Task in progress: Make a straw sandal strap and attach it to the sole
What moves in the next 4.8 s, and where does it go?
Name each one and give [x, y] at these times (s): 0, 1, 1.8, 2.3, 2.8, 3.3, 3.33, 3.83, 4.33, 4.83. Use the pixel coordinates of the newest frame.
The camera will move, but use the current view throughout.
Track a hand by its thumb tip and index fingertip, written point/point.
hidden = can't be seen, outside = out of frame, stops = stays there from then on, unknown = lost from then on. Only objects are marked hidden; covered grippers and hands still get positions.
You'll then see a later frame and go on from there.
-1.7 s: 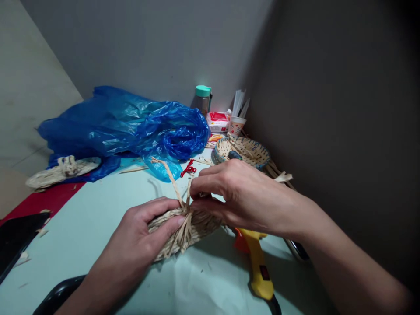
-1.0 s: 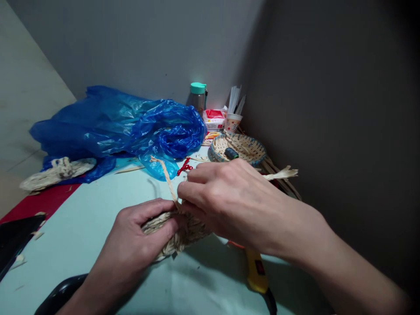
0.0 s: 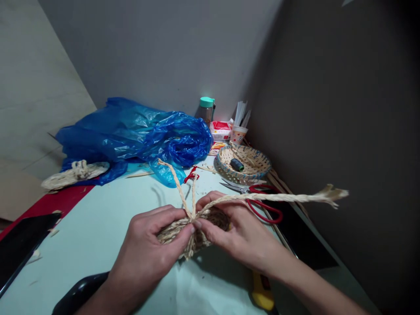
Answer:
woven straw sandal sole with three loose cords: [192, 232] [194, 231] [183, 212] [170, 203] [170, 202] [184, 205] [183, 206] [184, 202] [187, 208] [187, 209]
left hand: [189, 223]/[193, 229] [191, 221]/[193, 225] [177, 213]/[187, 210] [158, 204]/[168, 199] [162, 205]/[168, 199] [172, 221]/[181, 215] [172, 220]/[180, 213] [177, 215]/[181, 214] [174, 220]/[185, 216] [180, 227]/[188, 223]
right hand: [195, 220]/[195, 218] [196, 225]/[188, 213] [196, 238]/[184, 237] [196, 265]/[171, 247] [195, 242]/[199, 229] [184, 229]/[179, 231] [186, 228]/[179, 229] [196, 209]/[186, 220] [193, 216]/[181, 215] [192, 216]/[200, 241]

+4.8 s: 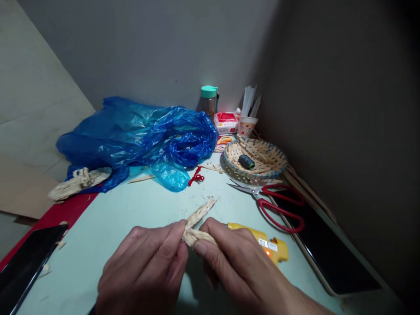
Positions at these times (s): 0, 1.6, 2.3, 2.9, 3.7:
woven straw sandal sole with three loose cords: [189, 226] [190, 226] [182, 229] [172, 224] [169, 222]
left hand: [182, 247]/[192, 240] [130, 216]/[140, 197] [186, 229]/[196, 219] [174, 226]/[180, 218] [167, 225]/[174, 214]
right hand: [194, 238]/[206, 267] [208, 224]/[225, 250] [207, 283]/[189, 277] [215, 307]/[190, 306] [227, 261]/outside

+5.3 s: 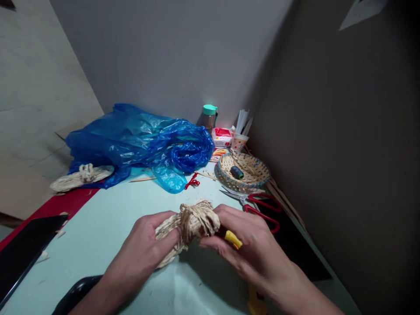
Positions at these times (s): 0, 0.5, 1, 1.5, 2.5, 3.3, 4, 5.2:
woven straw sandal sole with three loose cords: [185, 229] [186, 227] [183, 227] [183, 221] [190, 225] [191, 227] [191, 229] [192, 237]
left hand: [186, 225]/[186, 235] [193, 222]/[198, 217] [186, 225]/[190, 223] [181, 227]/[191, 219] [183, 233]/[193, 223] [184, 236]/[194, 225] [186, 234]/[199, 228] [188, 237]/[187, 255]
right hand: [201, 240]/[213, 248] [201, 239]/[212, 247] [191, 304]/[210, 294] [207, 247]/[201, 226] [208, 247]/[207, 246] [212, 242]/[198, 248] [212, 235]/[200, 243] [210, 231]/[194, 226]

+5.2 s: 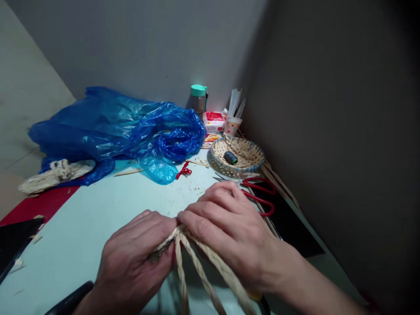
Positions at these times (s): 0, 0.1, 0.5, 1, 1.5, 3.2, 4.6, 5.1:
woven straw sandal sole with three loose cords: [179, 231] [178, 231] [176, 235] [179, 234] [179, 236] [165, 223] [174, 216] [178, 234]
left hand: [176, 231]/[177, 250] [177, 231]/[177, 251] [174, 233]/[170, 265] [167, 236]/[178, 252] [169, 236]/[175, 261] [159, 227]/[166, 225] [181, 221]/[172, 195] [187, 217]/[190, 206]
right hand: [198, 224]/[181, 220] [195, 226]/[181, 225] [195, 230]/[180, 230] [192, 234]/[177, 224] [190, 252]/[173, 227] [172, 253]/[183, 276] [189, 210]/[194, 244] [205, 200]/[181, 238]

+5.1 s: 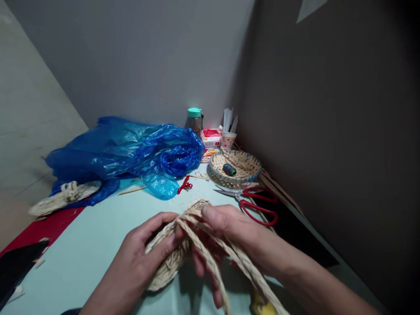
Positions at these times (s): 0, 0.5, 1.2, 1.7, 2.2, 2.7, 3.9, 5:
woven straw sandal sole with three loose cords: [178, 243] [178, 259] [191, 269] [178, 271] [170, 276] [177, 265] [183, 258] [191, 225]
left hand: [187, 228]/[190, 218] [183, 232]/[193, 226] [198, 242]/[199, 242] [181, 235]/[183, 235] [175, 229]/[179, 237] [178, 227]/[177, 222] [190, 241]/[181, 219] unknown
right hand: [200, 205]/[181, 245] [214, 193]/[194, 199] [196, 214]/[188, 211] [193, 260]/[176, 242] [185, 273]/[175, 263] [184, 247]/[180, 249] [206, 197]/[200, 200] [198, 200]/[198, 205]

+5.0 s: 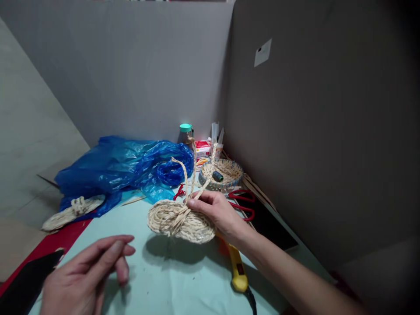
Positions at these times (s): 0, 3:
woven straw sandal sole with three loose cords: [182, 221] [163, 221]
right hand: [185, 202]/[188, 207] [209, 196]/[197, 194]

